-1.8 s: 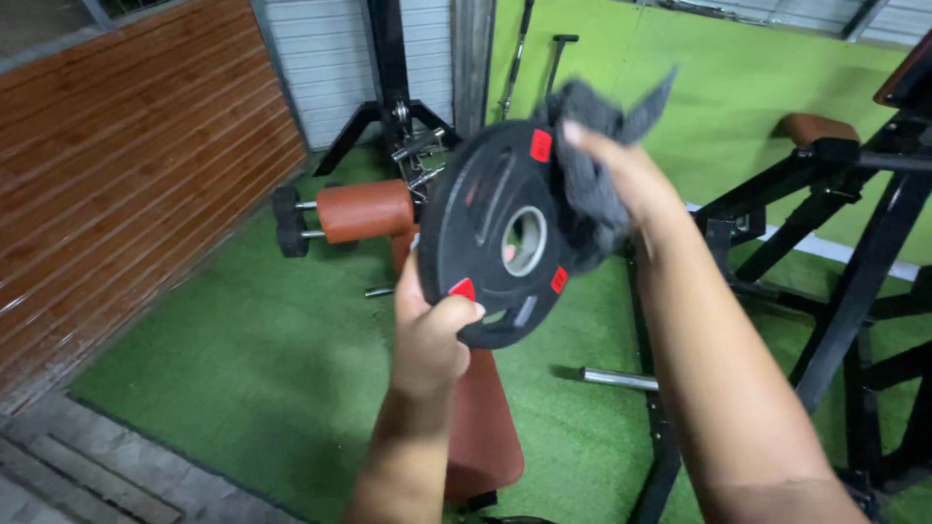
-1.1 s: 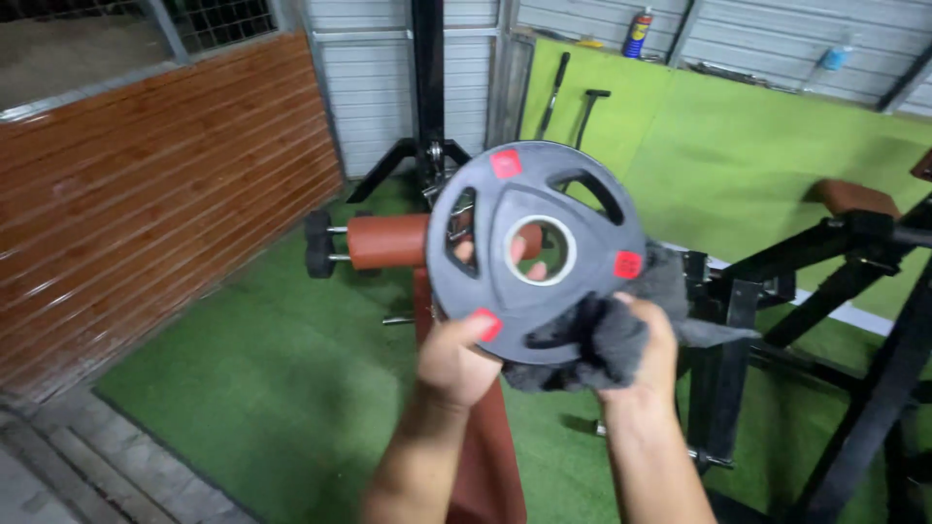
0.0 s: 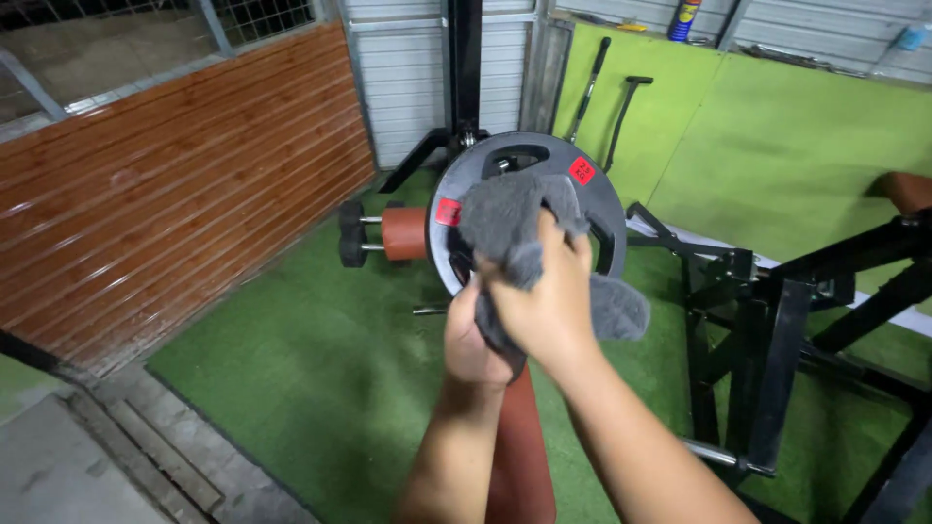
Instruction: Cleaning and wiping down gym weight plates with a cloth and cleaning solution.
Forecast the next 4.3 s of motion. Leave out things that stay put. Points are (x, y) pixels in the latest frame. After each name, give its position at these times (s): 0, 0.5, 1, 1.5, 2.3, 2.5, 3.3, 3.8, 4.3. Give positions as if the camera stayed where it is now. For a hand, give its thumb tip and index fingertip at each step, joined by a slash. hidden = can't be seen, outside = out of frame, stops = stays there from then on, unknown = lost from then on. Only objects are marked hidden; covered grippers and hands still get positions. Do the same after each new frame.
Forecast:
black 2.5 kg weight plate with red labels: (527, 245) (508, 245) (499, 253) (491, 253) (490, 265) (497, 276) (526, 278) (589, 283) (602, 294)
gray cleaning cloth: (524, 233) (540, 285) (494, 283) (591, 260) (596, 296) (615, 220) (629, 357) (683, 387) (751, 334)
left hand: (474, 272)/(506, 242) (457, 302)/(456, 261) (432, 306)/(468, 273) (448, 317)/(434, 270) (448, 333)/(451, 272) (437, 326)/(448, 259) (440, 278)/(479, 252) (479, 273)/(496, 251) (491, 284)/(507, 257)
right hand: (477, 271)/(521, 219) (556, 305)/(537, 271) (498, 349)/(489, 282) (561, 281)/(599, 248) (560, 290)/(583, 262) (586, 243)/(591, 197) (609, 342)/(570, 243) (639, 445)/(603, 376) (692, 467)/(647, 404)

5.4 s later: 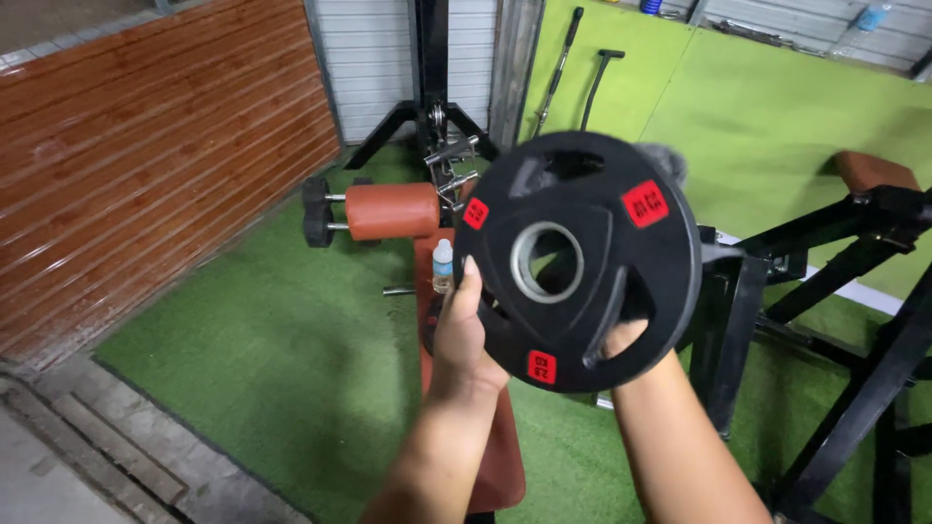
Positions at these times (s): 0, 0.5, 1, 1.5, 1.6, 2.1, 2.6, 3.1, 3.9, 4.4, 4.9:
black 2.5 kg weight plate with red labels: (572, 262) (543, 272) (555, 290) (548, 280) (543, 270) (542, 240) (620, 220) (572, 196) (574, 269) (519, 239) (517, 238)
gray cleaning cloth: (667, 167) (681, 333) (577, 213) (617, 198) (655, 222) (597, 327) (779, 236) (747, 231) (699, 279) (512, 266) (546, 271)
left hand: (469, 258)/(497, 232) (454, 272)/(466, 248) (498, 270)/(493, 235) (489, 261)/(481, 227) (476, 256)/(471, 222) (465, 248)/(471, 234) (529, 176)/(546, 161) (473, 206)/(490, 179) (494, 257)/(510, 218) (455, 267)/(464, 224) (451, 265)/(460, 218)
right hand: (622, 253)/(566, 224) (674, 315)/(657, 280) (553, 252)/(560, 167) (594, 248)/(591, 183) (621, 242)/(612, 212) (596, 301)/(575, 283) (745, 228)/(726, 193) (782, 200)/(704, 143) (680, 270)/(668, 237) (501, 292)/(518, 230) (543, 278)/(540, 233)

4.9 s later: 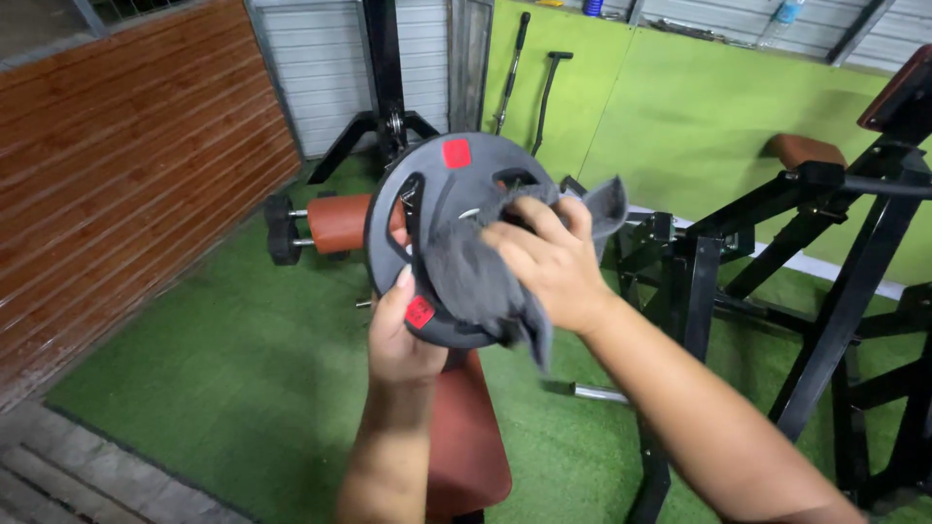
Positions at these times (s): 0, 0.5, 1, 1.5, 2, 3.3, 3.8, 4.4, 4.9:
black 2.5 kg weight plate with red labels: (466, 240) (454, 235) (466, 246) (483, 264) (567, 309) outside outside outside outside
gray cleaning cloth: (495, 269) (503, 333) (584, 253) (579, 350) (727, 378) hidden hidden hidden outside
left hand: (403, 272)/(409, 225) (391, 275)/(391, 228) (394, 273)/(401, 228) (395, 242)/(422, 214) (479, 281)/(514, 250) outside outside outside outside
right hand: (493, 276)/(486, 233) (504, 349)/(501, 317) (586, 222)/(541, 212) (590, 311)/(560, 284) (665, 373)/(703, 349) unknown

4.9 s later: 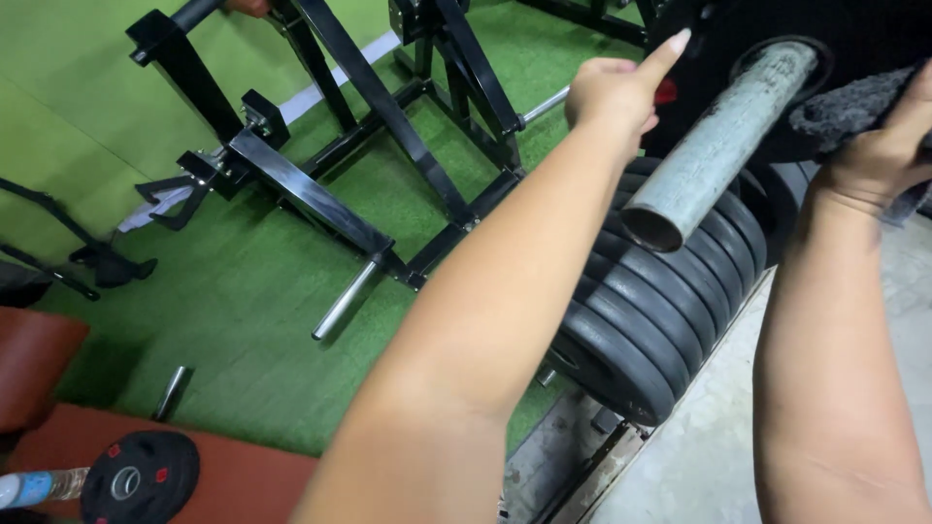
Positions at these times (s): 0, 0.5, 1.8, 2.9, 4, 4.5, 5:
gray cleaning cloth: (859, 111) hidden (128, 437) (88, 454) outside outside (43, 522)
clear plastic bottle with blue label: (38, 488) (38, 488) (38, 488) (16, 513) outside outside outside
left hand: (685, 44)/(636, 74) (691, 93)/(689, 65) (106, 484)/(103, 472) (51, 498)/(10, 510) outside outside outside

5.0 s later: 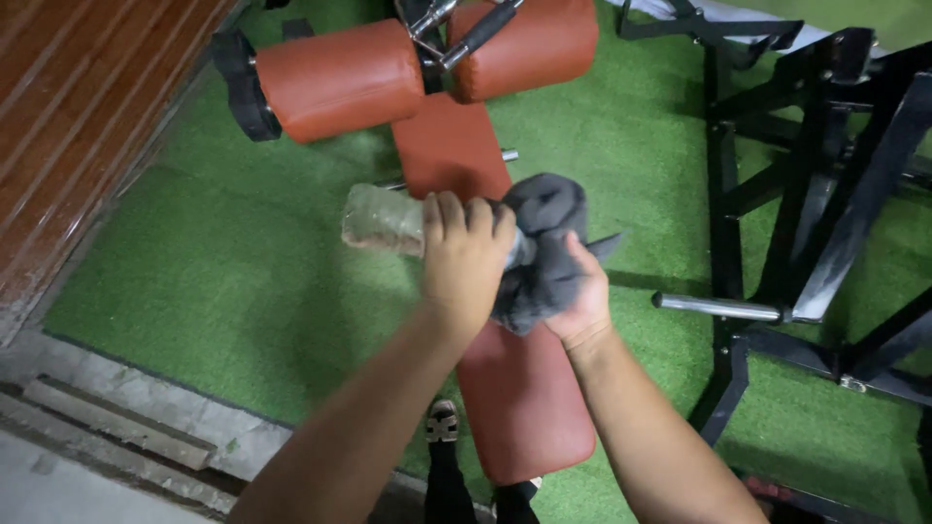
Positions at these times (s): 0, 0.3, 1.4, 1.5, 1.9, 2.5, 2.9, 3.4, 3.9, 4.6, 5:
gray cleaning cloth: (542, 247) (536, 254) (565, 223) (552, 222) (549, 220) (585, 215) (564, 239) (559, 253) (584, 298) outside hidden
clear plastic bottle with blue label: (430, 229) (430, 231) (451, 123) (457, 128) (461, 126) (475, 128) (450, 143) stops
black weight plate with red labels: (506, 254) (506, 254) (506, 254) (506, 254) (506, 254) (506, 254) (511, 241) (503, 245) (525, 274) (598, 362) hidden
left hand: (492, 230)/(494, 208) (461, 222)/(472, 199) (474, 149)/(441, 110) (478, 152)/(446, 116) (483, 151)/(453, 121) (485, 166)/(435, 129) (480, 226)/(464, 228) (471, 235)/(457, 229) (497, 247)/(477, 231) outside/(479, 332) unknown
right hand: (572, 234)/(541, 221) (555, 245)/(534, 241) (559, 222)/(571, 210) (549, 223)/(565, 212) (543, 224)/(568, 208) (576, 221)/(603, 205) (555, 239)/(577, 222) (551, 250)/(565, 236) (574, 294)/(569, 289) outside unknown

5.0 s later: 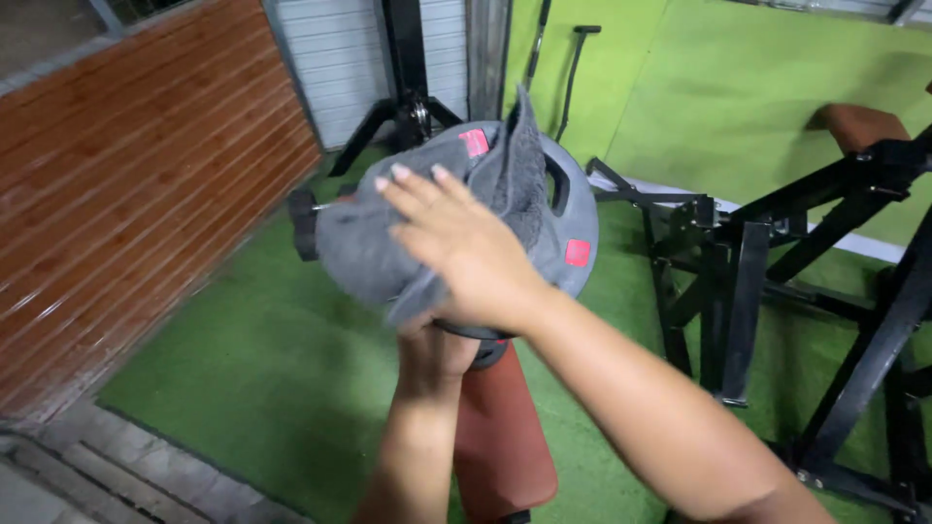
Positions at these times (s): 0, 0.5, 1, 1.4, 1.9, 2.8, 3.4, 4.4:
gray cleaning cloth: (430, 226) (418, 215) (518, 199) (408, 249) (500, 219) (545, 228) (531, 185) (517, 158)
black weight plate with red labels: (502, 226) (462, 219) (431, 207) (446, 239) (429, 226) (440, 236) (447, 244) (442, 238)
left hand: (463, 315)/(458, 263) (414, 281)/(419, 222) (398, 288)/(407, 210) (397, 273)/(415, 247) (394, 284)/(400, 222) (381, 282)/(411, 225) (390, 285)/(387, 232) (386, 278)/(376, 225)
right hand: (439, 275)/(425, 225) (401, 263)/(399, 196) (510, 220)/(534, 170) (416, 298)/(412, 232) (509, 255)/(518, 206) (540, 210)/(513, 196) (514, 209)/(532, 155) (478, 160)/(470, 133)

